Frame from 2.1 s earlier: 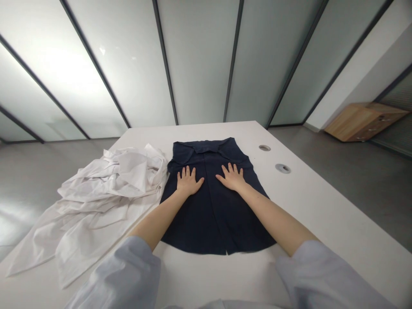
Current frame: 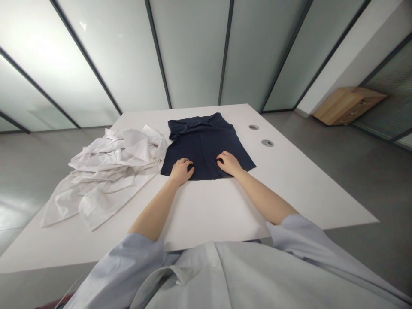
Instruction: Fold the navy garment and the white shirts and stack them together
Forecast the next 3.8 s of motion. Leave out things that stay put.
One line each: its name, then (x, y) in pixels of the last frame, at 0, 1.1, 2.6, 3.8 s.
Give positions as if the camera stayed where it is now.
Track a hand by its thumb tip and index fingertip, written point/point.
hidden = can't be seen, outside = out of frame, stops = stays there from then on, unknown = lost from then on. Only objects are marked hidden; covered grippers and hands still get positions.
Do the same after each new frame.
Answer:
left hand: (193, 168)/(193, 164) (204, 177)/(204, 172) (189, 173)/(195, 166) (175, 132)/(177, 135)
right hand: (219, 161)/(216, 160) (210, 181)/(212, 173) (233, 168)/(221, 164) (250, 121)/(245, 125)

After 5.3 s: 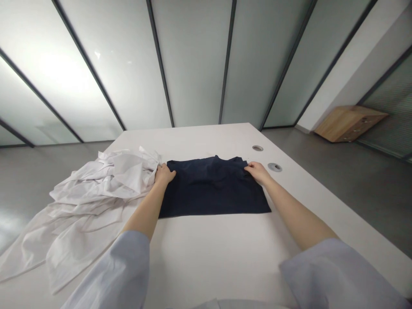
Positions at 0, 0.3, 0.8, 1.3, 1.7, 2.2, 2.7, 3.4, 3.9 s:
navy garment: (211, 187) (212, 184) (210, 185) (210, 181) (208, 182) (208, 183) (207, 182) (205, 172) (205, 172)
left hand: (174, 171)/(166, 166) (175, 171)/(167, 166) (171, 169)/(167, 167) (171, 159)/(169, 158) (201, 166)/(196, 159) (194, 168)/(184, 163) (192, 179)/(187, 177) (200, 176)/(189, 168) (199, 182)/(193, 172)
right hand: (245, 169)/(246, 170) (247, 155)/(246, 154) (240, 163)/(243, 156) (245, 158)/(245, 152) (220, 161)/(221, 155) (220, 165)/(225, 160) (227, 167)/(229, 166) (205, 172)/(205, 168) (204, 181)/(207, 171)

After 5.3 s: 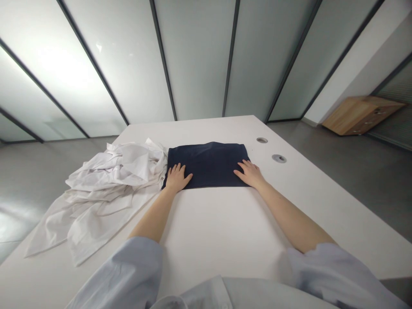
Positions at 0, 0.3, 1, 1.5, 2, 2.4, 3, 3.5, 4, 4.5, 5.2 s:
navy garment: (209, 166) (210, 166) (210, 165) (210, 165) (210, 166) (211, 169) (212, 172) (212, 173) (213, 174) (212, 175) (211, 131)
right hand: (234, 171)/(237, 163) (234, 170)/(237, 164) (225, 180)/(221, 178) (245, 164)/(242, 160) (227, 173)/(227, 170) (231, 167)/(231, 163) (228, 158)/(233, 156) (232, 160)/(232, 156) (232, 162)/(230, 155) (235, 165)/(230, 158) (240, 127)/(237, 122)

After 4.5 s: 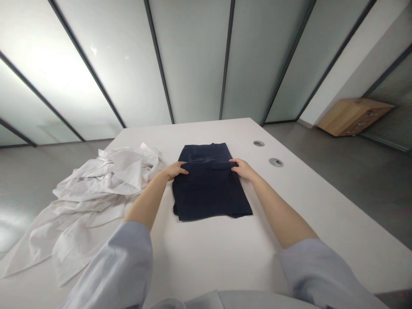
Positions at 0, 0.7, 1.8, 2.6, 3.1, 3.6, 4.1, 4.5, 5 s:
navy garment: (209, 180) (206, 137) (202, 164) (202, 163) (203, 166) (203, 168) (204, 171) stops
left hand: (189, 175)/(192, 168) (181, 137)/(181, 128) (199, 185)/(201, 171) (176, 178)/(180, 169) (180, 175)/(183, 171) (180, 171)/(181, 170) (177, 169)/(175, 167) (176, 168)/(175, 166) (171, 168)/(168, 161)
right hand: (232, 169)/(227, 163) (237, 132)/(233, 126) (224, 180)/(215, 172) (229, 176)/(224, 170) (228, 174)/(225, 171) (230, 167)/(229, 172) (229, 166)/(235, 172) (230, 169)/(233, 171) (234, 167)/(233, 165)

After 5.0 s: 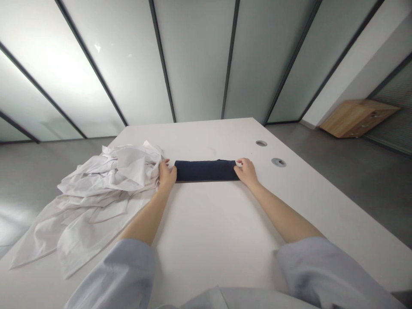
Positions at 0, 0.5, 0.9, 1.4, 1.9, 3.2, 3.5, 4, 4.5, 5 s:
navy garment: (206, 171) (206, 170) (204, 173) (202, 173) (241, 158) (281, 156) stops
left hand: (173, 166)/(171, 159) (208, 169)/(204, 161) (199, 167)/(189, 159) (175, 162)/(173, 159) (182, 166)/(182, 165) (185, 171)/(184, 170) (185, 171)/(184, 170) (185, 172)/(184, 170) (185, 169)/(184, 165) (137, 162)/(127, 157)
right hand: (236, 166)/(235, 164) (212, 165)/(210, 160) (207, 175)/(210, 166) (198, 186)/(194, 172) (236, 165)/(235, 155) (222, 168)/(220, 166) stops

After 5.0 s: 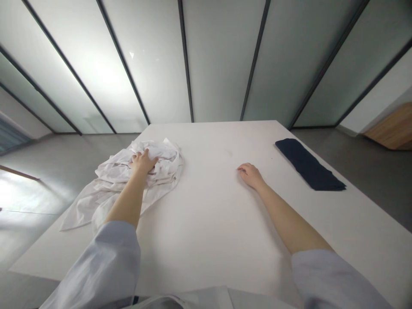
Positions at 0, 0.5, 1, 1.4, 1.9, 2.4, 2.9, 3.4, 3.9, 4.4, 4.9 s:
white shirt: (138, 162) (149, 126) (230, 164) (229, 165) (229, 164) (224, 171) (233, 172) (223, 181) (224, 178) (222, 177) (217, 178)
left hand: (157, 157)/(149, 152) (156, 116)/(158, 118) (222, 182)/(221, 174) (219, 182)/(219, 174) (216, 176)/(209, 169) (222, 178)/(214, 171) (218, 183)/(211, 166) (219, 170)/(208, 166) (218, 177)/(214, 160) (231, 176)/(230, 177) (164, 137)/(164, 132)
right hand: (240, 171)/(236, 171) (242, 169)/(238, 167) (270, 161)/(276, 155) (247, 170)/(247, 164) (245, 172)/(250, 169) (230, 174)/(225, 172) (251, 175)/(254, 172) (238, 175)/(235, 167) (248, 182)/(253, 178) (245, 162)/(243, 165) (257, 161)/(253, 163)

